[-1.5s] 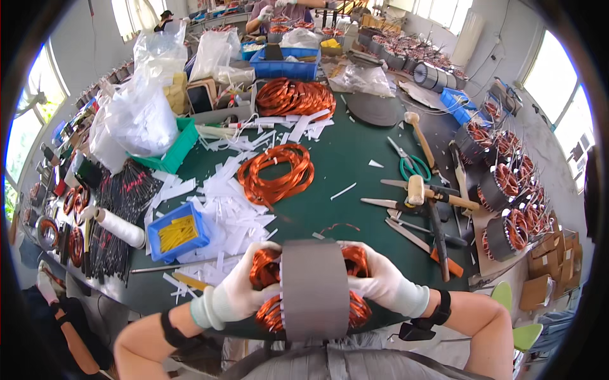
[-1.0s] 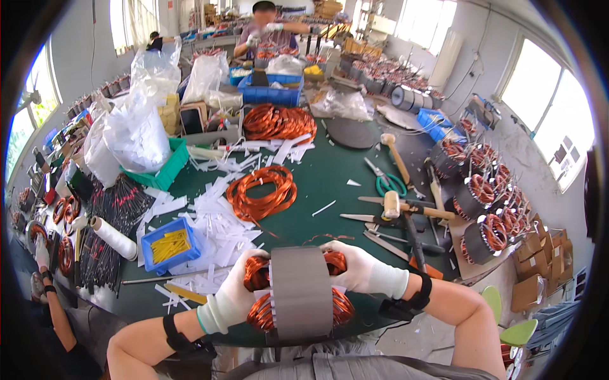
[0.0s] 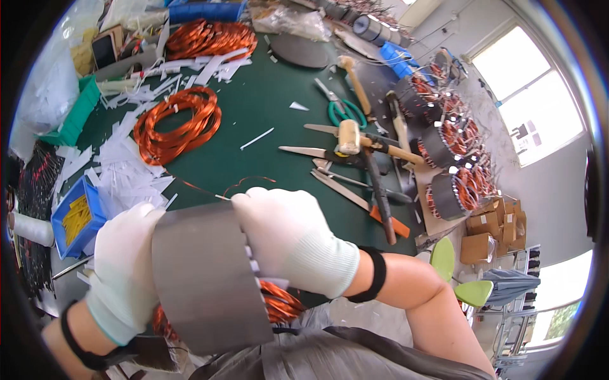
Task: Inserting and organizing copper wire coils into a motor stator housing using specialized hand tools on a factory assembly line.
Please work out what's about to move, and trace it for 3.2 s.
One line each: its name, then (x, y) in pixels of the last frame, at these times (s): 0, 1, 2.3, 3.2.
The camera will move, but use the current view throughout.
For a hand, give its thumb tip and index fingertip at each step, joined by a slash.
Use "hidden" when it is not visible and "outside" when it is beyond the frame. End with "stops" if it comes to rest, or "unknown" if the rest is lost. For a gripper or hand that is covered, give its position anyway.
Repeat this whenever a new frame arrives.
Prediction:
grey motor stator with copper windings: (209, 277) (235, 282) (195, 269) (224, 262)
left hand: (180, 256)/(173, 242) (194, 260)/(166, 249) (173, 268)/(156, 218) (131, 300)/(128, 264)
right hand: (253, 240)/(251, 224) (253, 248)/(265, 231) (244, 250)/(253, 196) (350, 278)/(338, 247)

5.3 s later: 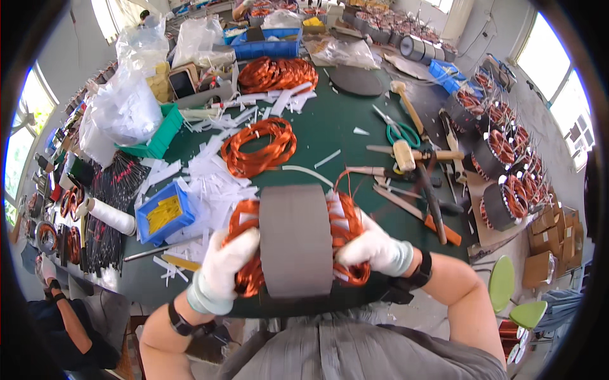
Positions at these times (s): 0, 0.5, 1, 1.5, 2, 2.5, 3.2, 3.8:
grey motor stator with copper windings: (296, 241) (292, 234) (293, 233) (298, 218) (300, 237) stops
bundle of copper wire coils: (259, 146) (259, 146) (259, 146) (259, 146) (259, 146) (264, 145) (387, 210) (383, 198)
left hand: (256, 233)/(272, 230) (212, 250)/(229, 229) (243, 260)/(231, 247) (274, 300)/(287, 289) (215, 285)/(217, 269) (231, 295)/(232, 282) (226, 292)/(222, 280) (162, 289)/(166, 269)
right hand: (339, 260)/(317, 226) (357, 231)/(333, 215) (341, 276)/(344, 258) (332, 271)/(321, 265) (408, 197)/(388, 188) (262, 131)/(254, 112) (404, 202)/(408, 193) (418, 165)/(409, 166)

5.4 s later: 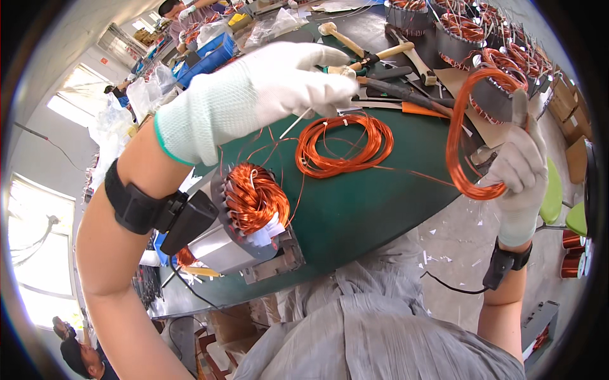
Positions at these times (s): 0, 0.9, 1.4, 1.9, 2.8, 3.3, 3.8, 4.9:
single copper wire coil: (487, 133) (408, 168) (367, 225) (366, 229) (349, 247) (371, 237) (363, 279) (364, 217)
left hand: (344, 88)/(343, 64) (365, 291)/(357, 213) (296, 226)/(330, 241) (328, 249)/(342, 254) (321, 230)/(339, 250) (336, 286)/(358, 297) (310, 279)/(327, 302) (343, 252)/(344, 242)
right hand: (532, 122)/(511, 92) (394, 225)/(381, 216) (485, 161)/(458, 156) (396, 196)/(387, 182) (360, 247)/(388, 270) (404, 206)/(387, 205) (410, 290)/(394, 326) (385, 194)/(378, 197)

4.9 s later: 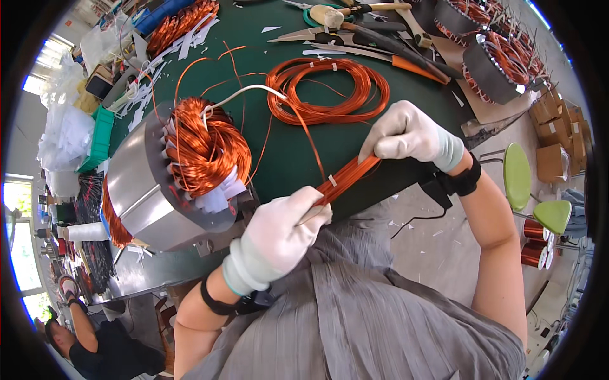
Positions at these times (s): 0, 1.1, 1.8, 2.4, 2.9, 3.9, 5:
single copper wire coil: (344, 179) (345, 160) (322, 135) (290, 163) (291, 158) (278, 130) (258, 155)
left hand: (317, 219)/(318, 208) (269, 160)/(312, 192) (110, 284)/(119, 262) (179, 252)/(179, 244) (171, 254)/(173, 244) (94, 255)/(105, 212) (88, 195)/(118, 169)
right hand: (374, 153)/(361, 155) (312, 230)/(327, 219) (297, 172)/(291, 179) (259, 206)/(250, 205) (261, 199)/(256, 197) (237, 192)/(240, 174) (246, 104)/(252, 96)

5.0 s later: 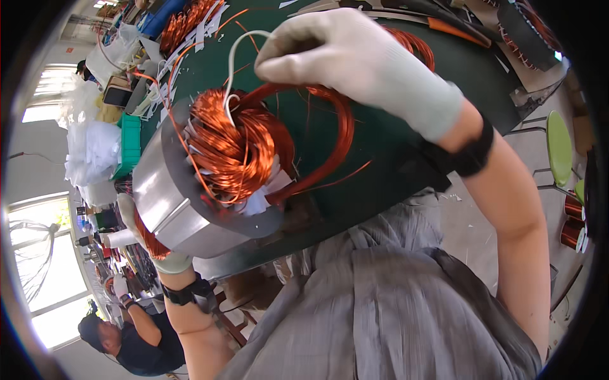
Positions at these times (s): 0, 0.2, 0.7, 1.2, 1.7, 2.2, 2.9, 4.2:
grey motor stator with copper windings: (202, 179) (200, 181) (195, 178) (193, 181) (196, 185) (198, 191) (212, 199) (197, 194)
single copper wire coil: (300, 141) (300, 141) hidden hidden hidden (277, 202) (287, 205) (291, 221)
left hand: (121, 204)/(148, 172) (120, 208)/(147, 174) (190, 231)/(183, 209) (191, 214)/(182, 195) (178, 213)/(159, 198) (177, 223)/(163, 202) (168, 231)/(153, 206) (195, 246)/(181, 226)
right hand: (274, 84)/(280, 73) (281, 64)/(286, 63) (264, 152)/(248, 139) (259, 169)/(242, 145) (259, 157)/(251, 129) (273, 155)/(275, 139) (266, 142)/(272, 133) (274, 163)/(274, 142)

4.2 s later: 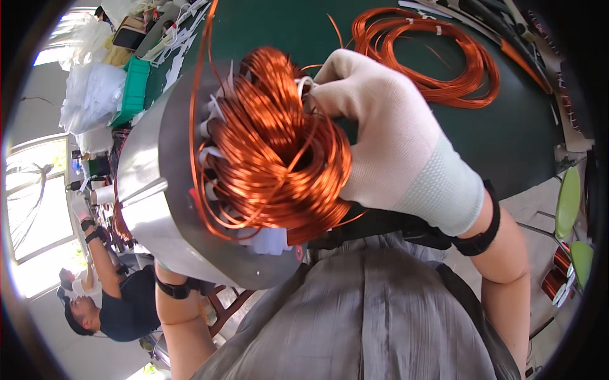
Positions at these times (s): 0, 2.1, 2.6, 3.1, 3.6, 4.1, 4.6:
grey motor stator with copper windings: (205, 176) (263, 163) (259, 167) (282, 150) (331, 119) (383, 102) (382, 101)
single copper wire coil: (319, 223) (368, 199) (358, 205) (227, 226) (234, 225) (271, 207) (274, 205)
flat blade tool with black and yellow handle: outside outside outside (537, 180) hidden hidden hidden
left hand: (191, 219)/(178, 195) (216, 193)/(197, 159) (216, 193)/(197, 148) (208, 179)/(207, 136) (200, 178)/(215, 164) (244, 155)/(239, 141) (244, 153)/(247, 135)
right hand: (309, 146)/(314, 120) (489, 25)/(481, 12) (432, 7)/outside (566, 201)/(546, 147) (509, 146)/(479, 117) (544, 157)/(505, 118) (549, 164)/(531, 137)

